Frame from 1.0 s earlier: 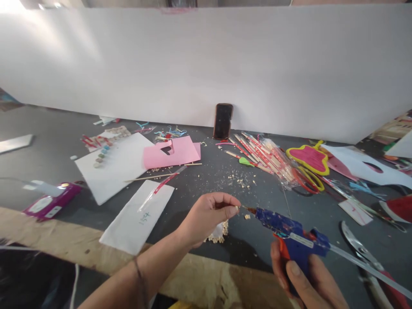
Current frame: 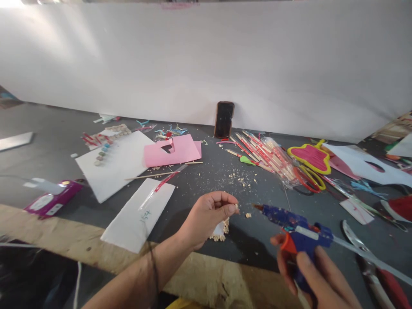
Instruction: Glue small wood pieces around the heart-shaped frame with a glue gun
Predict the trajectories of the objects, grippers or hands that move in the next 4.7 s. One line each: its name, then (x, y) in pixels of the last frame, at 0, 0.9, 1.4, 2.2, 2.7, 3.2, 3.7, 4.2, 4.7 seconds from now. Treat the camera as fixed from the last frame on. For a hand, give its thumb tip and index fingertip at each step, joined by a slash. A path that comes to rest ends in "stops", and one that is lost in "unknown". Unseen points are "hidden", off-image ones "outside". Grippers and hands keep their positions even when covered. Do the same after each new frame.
blue hot glue gun: (299, 230) (287, 208) stops
small flower-shaped cluster of wood pieces: (248, 215) (244, 213) (244, 227) (244, 234) (247, 239) (247, 241) (247, 244) (244, 246) (245, 249)
tiny wood piece: (237, 207) (229, 222) (239, 230) (246, 236) hidden hidden hidden hidden hidden
left hand: (241, 206)/(236, 204) (232, 221)/(229, 221) (242, 230)/(238, 230) (252, 233)/(248, 235) (244, 239)/(251, 241) (244, 238)/(254, 246) (240, 238)/(249, 246) (252, 246)/(244, 231) (250, 244)/(241, 230)
right hand: (296, 245)/(280, 240) (253, 214)/(241, 213) (244, 229)/(249, 232) (248, 230)/(251, 242) (250, 242)/(248, 243) (253, 244)/(248, 247) (252, 245)/(247, 249) (255, 248)/(248, 246) (253, 250)/(248, 244)

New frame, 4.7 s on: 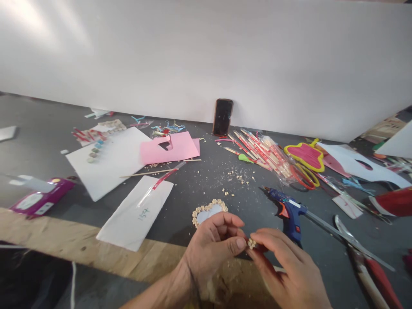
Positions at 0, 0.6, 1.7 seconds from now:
small flower-shaped cluster of wood pieces: (251, 244) (252, 246) (249, 229)
left hand: (252, 240)/(242, 226) (255, 247)/(243, 226) (239, 227)/(235, 213)
right hand: (255, 245)/(250, 239) (256, 248)/(249, 242) (253, 230)/(247, 225)

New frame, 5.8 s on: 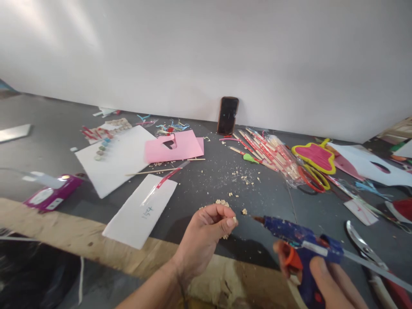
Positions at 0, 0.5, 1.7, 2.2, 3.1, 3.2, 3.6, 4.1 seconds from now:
small flower-shaped cluster of wood pieces: (244, 211) (244, 211) (250, 238) (251, 247) (257, 251) (257, 251) (257, 251) (248, 225)
tiny wood piece: (235, 220) (227, 218) (243, 238) hidden hidden hidden hidden hidden
left hand: (238, 218)/(233, 218) (231, 216)/(226, 216) (241, 238)/(242, 240) (242, 240)/(252, 248) (246, 246)/(252, 251) (248, 247)/(253, 252) (247, 246)/(257, 255) (224, 196)/(230, 197)

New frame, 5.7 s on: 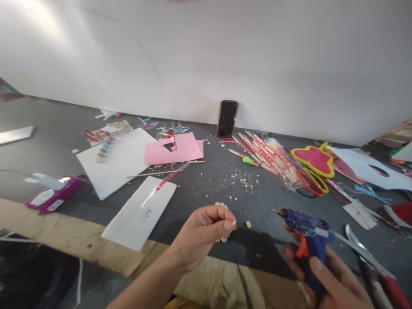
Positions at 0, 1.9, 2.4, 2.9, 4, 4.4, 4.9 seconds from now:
blue hot glue gun: (310, 231) hidden (296, 210) stops
small flower-shaped cluster of wood pieces: (248, 224) (248, 224) (248, 224) (245, 225) (255, 249) stops
tiny wood piece: (234, 223) (240, 232) (229, 226) (228, 230) (249, 247) hidden hidden
left hand: (234, 221)/(232, 222) (240, 230)/(237, 230) (229, 225)/(226, 225) (229, 229)/(226, 230) (254, 248)/(247, 247) (255, 250)/(247, 250) (255, 253)/(247, 247)

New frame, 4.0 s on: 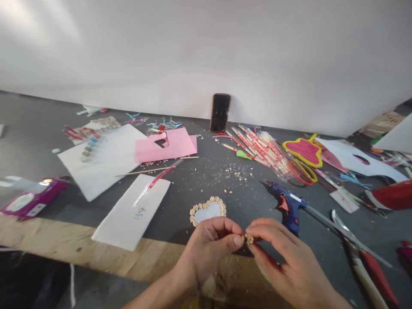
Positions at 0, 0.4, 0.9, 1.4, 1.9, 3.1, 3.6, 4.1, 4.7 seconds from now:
small flower-shaped cluster of wood pieces: (249, 239) (250, 241) (249, 241) (250, 244) (247, 247) (234, 237) (230, 233) (274, 219) (220, 226)
left hand: (249, 238)/(243, 237) (250, 239)/(242, 240) (250, 242)/(242, 238) (250, 242)/(244, 242) (248, 246)/(243, 245) (243, 243)/(237, 245) (241, 243)/(238, 243) (179, 210)/(181, 207) (165, 205)/(158, 188)
right hand: (255, 240)/(248, 236) (255, 242)/(249, 241) (255, 243)/(249, 242) (253, 245)/(249, 243) (252, 250)/(249, 241) (243, 249)/(240, 245) (240, 245)/(238, 243) (285, 235)/(289, 219) (234, 238)/(233, 229)

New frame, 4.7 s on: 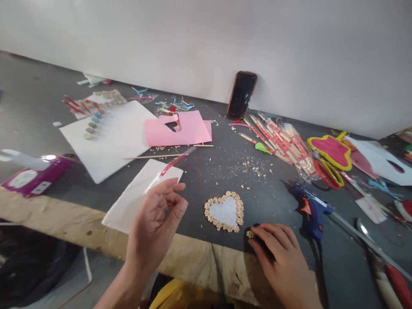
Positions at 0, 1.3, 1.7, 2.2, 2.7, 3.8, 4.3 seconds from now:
small flower-shaped cluster of wood pieces: (250, 233) (293, 229) (265, 234) (262, 233) stops
left hand: (183, 200)/(176, 180) (185, 207)/(195, 192) (192, 205)/(211, 198) (192, 206)/(216, 198) (189, 207)/(213, 198) (191, 207)/(217, 195) (189, 208)/(214, 199)
right hand: (253, 239)/(251, 229) (296, 238)/(297, 229) (268, 240)/(267, 235) (264, 239)/(264, 233) stops

